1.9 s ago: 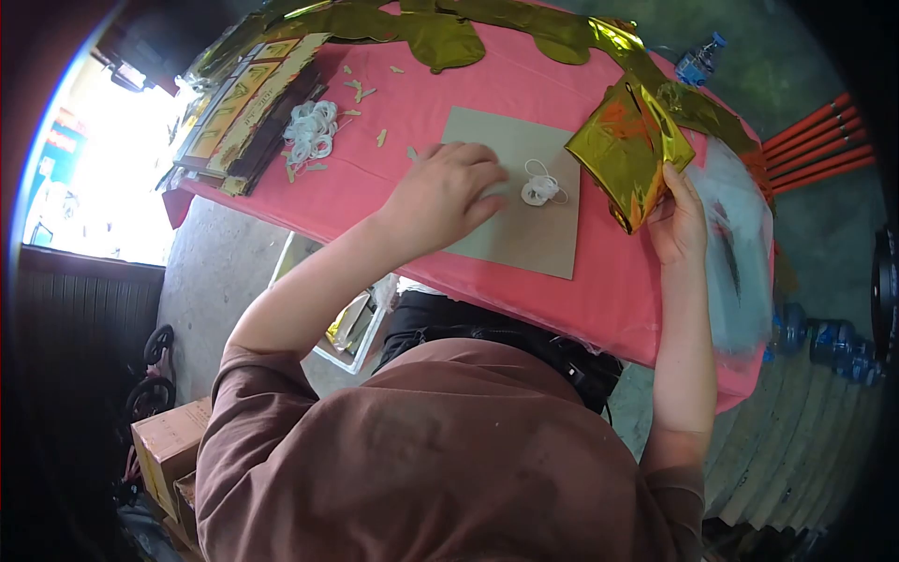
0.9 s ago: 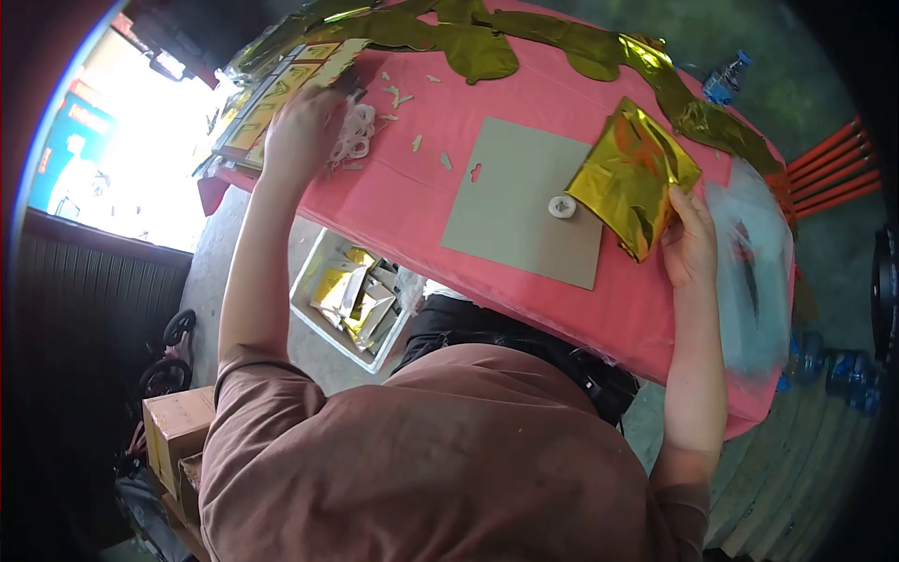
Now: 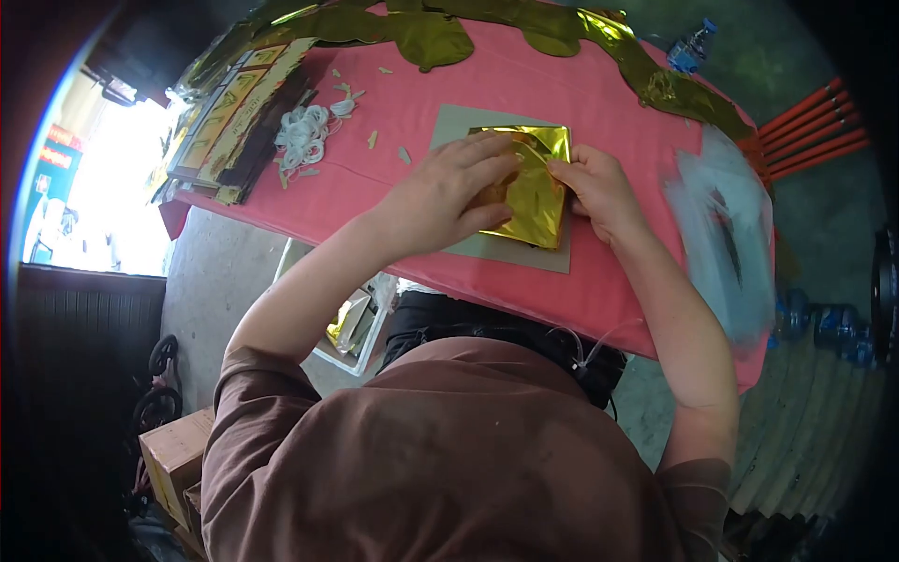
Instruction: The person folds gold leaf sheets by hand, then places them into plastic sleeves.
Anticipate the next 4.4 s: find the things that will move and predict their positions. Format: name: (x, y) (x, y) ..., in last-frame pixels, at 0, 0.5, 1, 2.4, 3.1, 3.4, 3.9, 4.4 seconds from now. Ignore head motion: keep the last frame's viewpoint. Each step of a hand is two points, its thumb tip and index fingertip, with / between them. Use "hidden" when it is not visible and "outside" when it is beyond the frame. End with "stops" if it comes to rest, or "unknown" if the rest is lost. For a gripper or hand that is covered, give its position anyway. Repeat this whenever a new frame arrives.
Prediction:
folded gold foil sheet: (520, 185) (514, 187) (516, 187) (580, 208) (582, 201) (583, 202) (584, 206) (579, 208)
left hand: (502, 208)/(517, 163) (508, 224)/(530, 172) (517, 223)/(529, 173) (569, 251)/(596, 195) (605, 262)/(622, 225) (606, 267)/(606, 259) (584, 279)/(595, 277) (559, 225)/(575, 174)
right hand: (549, 162)/(549, 167) (549, 169)/(555, 159) (538, 209)/(551, 147) (598, 206)/(607, 171) (602, 212)/(607, 172) (603, 215)/(605, 172) (595, 211)/(607, 171) (593, 214)/(607, 171)

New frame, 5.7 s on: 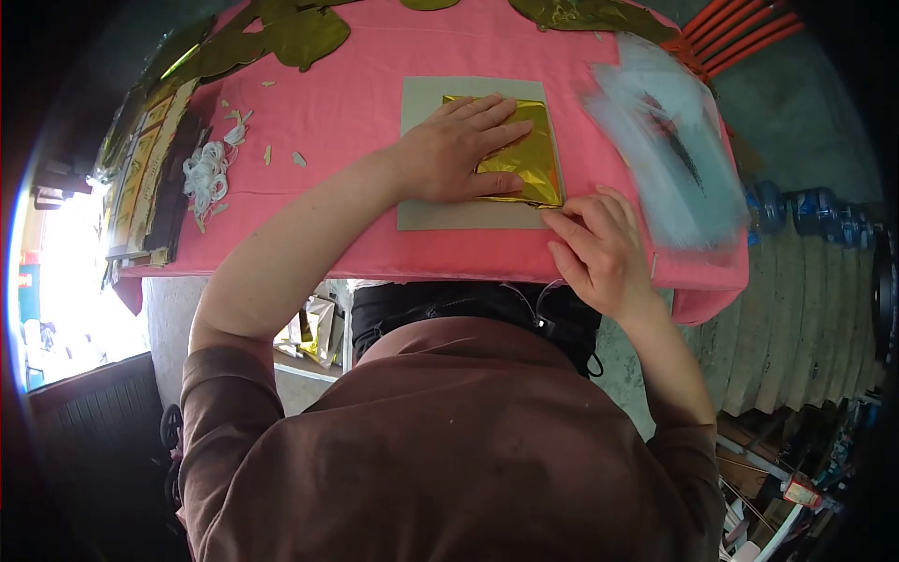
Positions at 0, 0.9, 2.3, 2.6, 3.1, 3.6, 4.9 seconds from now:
right hand: (559, 248)/(554, 218) (554, 249)/(556, 213) (529, 278)/(553, 208) (527, 280)/(555, 206) (521, 279)/(547, 207) (535, 278)/(548, 211) (529, 279)/(552, 208)

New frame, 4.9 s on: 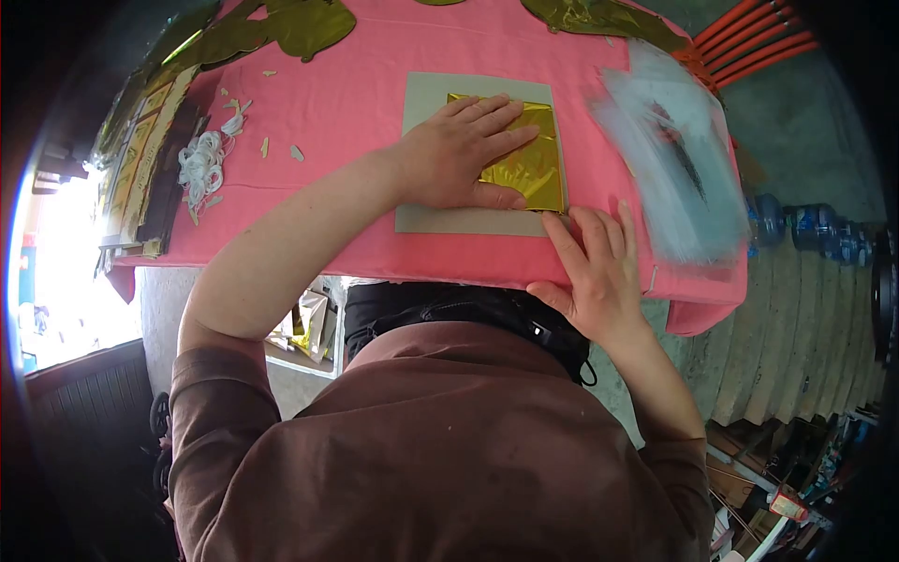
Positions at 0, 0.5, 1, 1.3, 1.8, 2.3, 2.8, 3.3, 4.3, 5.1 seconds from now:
folded gold foil sheet: (507, 153) (508, 153) (509, 153) (508, 154) (507, 152) (506, 155) (508, 154) (499, 154) (506, 155) (495, 138)
right hand: (528, 287)/(555, 216) (531, 291)/(558, 216) (532, 286)/(550, 214) (523, 282)/(550, 212) (556, 270)/(570, 211) (563, 244)/(567, 206) (564, 239)/(572, 206) (503, 159)/(522, 100) (494, 167)/(520, 106) (494, 171)/(512, 116)

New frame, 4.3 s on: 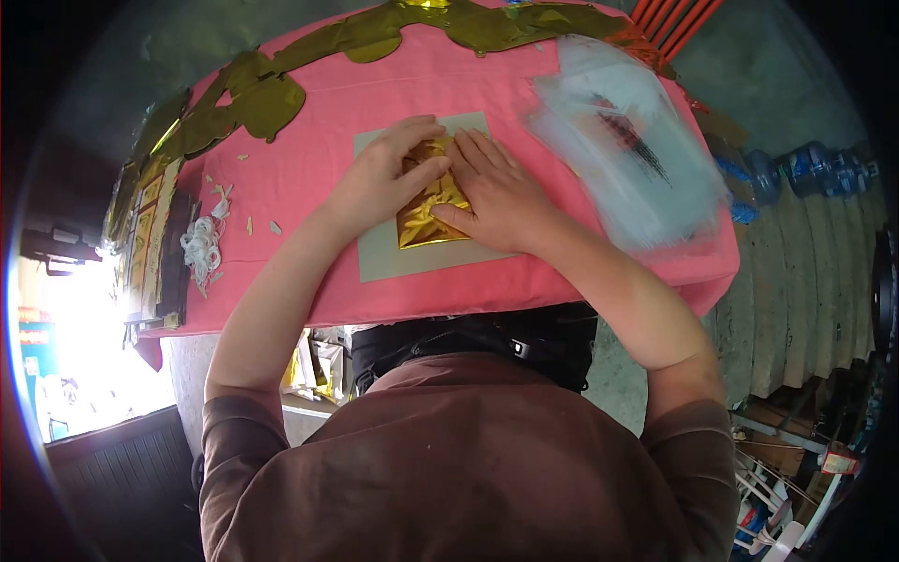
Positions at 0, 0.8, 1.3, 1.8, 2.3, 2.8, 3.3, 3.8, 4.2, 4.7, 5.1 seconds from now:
grey cardboard backing card: (433, 198) (433, 198) (433, 198) (433, 198) (433, 198) (433, 198) (401, 199) (387, 205) stops
clear plastic sleeve with printed text: hidden (639, 154) (612, 166) (344, 154) (280, 224) (282, 225) (282, 225) (274, 233) (274, 231) (280, 230) (284, 227)
left hand: (442, 157)/(439, 128) (588, 161)/(586, 150) (557, 152)/(558, 145) (279, 138)/(277, 136) (219, 190)/(226, 170) (360, 168)/(350, 156) (348, 184)/(338, 206) (320, 198)/(301, 184) (319, 196)/(307, 184) (314, 201)/(308, 184) (315, 189)/(307, 173)
right hand: (439, 205)/(452, 141) (440, 209)/(448, 153) (441, 213)/(452, 167) (442, 208)/(450, 145) (443, 205)/(450, 141) unknown

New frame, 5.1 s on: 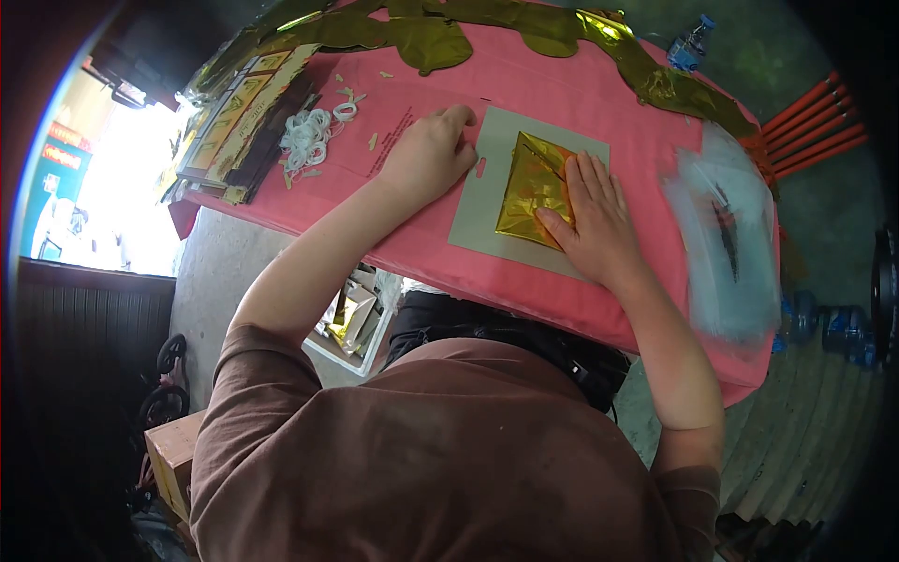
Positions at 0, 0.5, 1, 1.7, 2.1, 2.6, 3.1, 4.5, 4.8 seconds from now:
folded gold foil sheet: hidden hidden hidden (555, 199) (554, 198) (552, 197) (548, 196) (482, 167) (479, 171)
grey cardboard backing card: (528, 191) (528, 191) (531, 193) (534, 195) (534, 194) (533, 192) (531, 191) (469, 165) (468, 168)
clear plastic sleeve with printed text: (417, 160) (430, 166) (450, 164) (453, 166) (455, 167) stops
left hand: (466, 142)/(465, 123) (491, 155)/(490, 129) (514, 151)/(517, 136) (504, 167)/(514, 159) (511, 169)/(516, 160) (519, 166)/(517, 156) (518, 170)/(515, 159) (517, 164)/(519, 146) (514, 182)/(528, 154)

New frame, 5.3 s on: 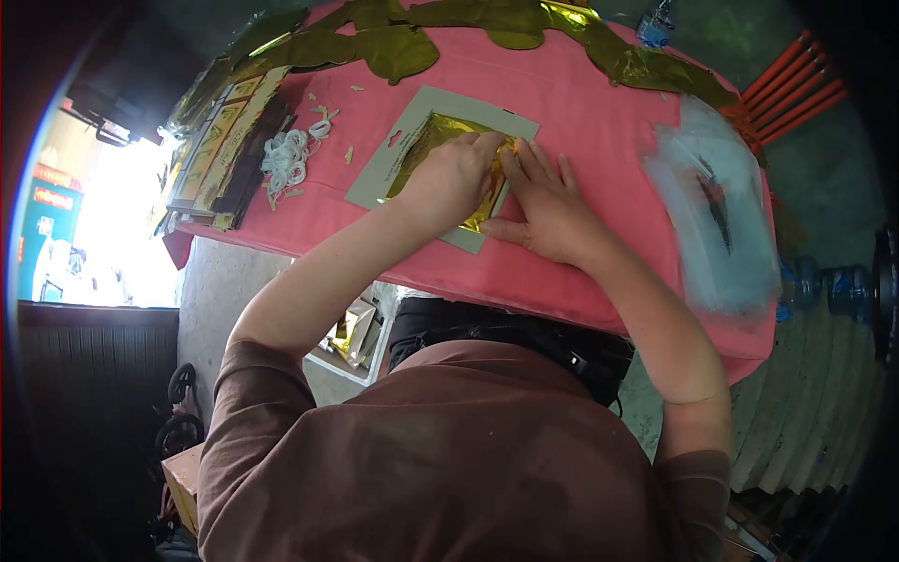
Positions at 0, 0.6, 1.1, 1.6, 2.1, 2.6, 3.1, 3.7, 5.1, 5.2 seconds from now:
folded gold foil sheet: (452, 169) (461, 171) (479, 165) (480, 166) (479, 164) (478, 162) (479, 164) (478, 164) (469, 144) (468, 143)
grey cardboard backing card: (442, 166) (459, 166) (479, 158) (480, 160) (480, 158) (478, 155) (480, 155) (478, 157) (468, 138) (468, 137)
clear plastic sleeve with printed text: (440, 164) (459, 166) (479, 158) (480, 160) (480, 158) (478, 155) (480, 155) (478, 156) (468, 136) (468, 136)
left hand: (489, 167)/(499, 139) (496, 209)/(500, 166) (483, 230)/(498, 205) (480, 217)/(482, 186) (478, 217)/(482, 185) (476, 204)/(484, 183) (480, 230)/(485, 198) (488, 253)/(495, 211) (478, 257)/(496, 210) (478, 257)/(496, 210)

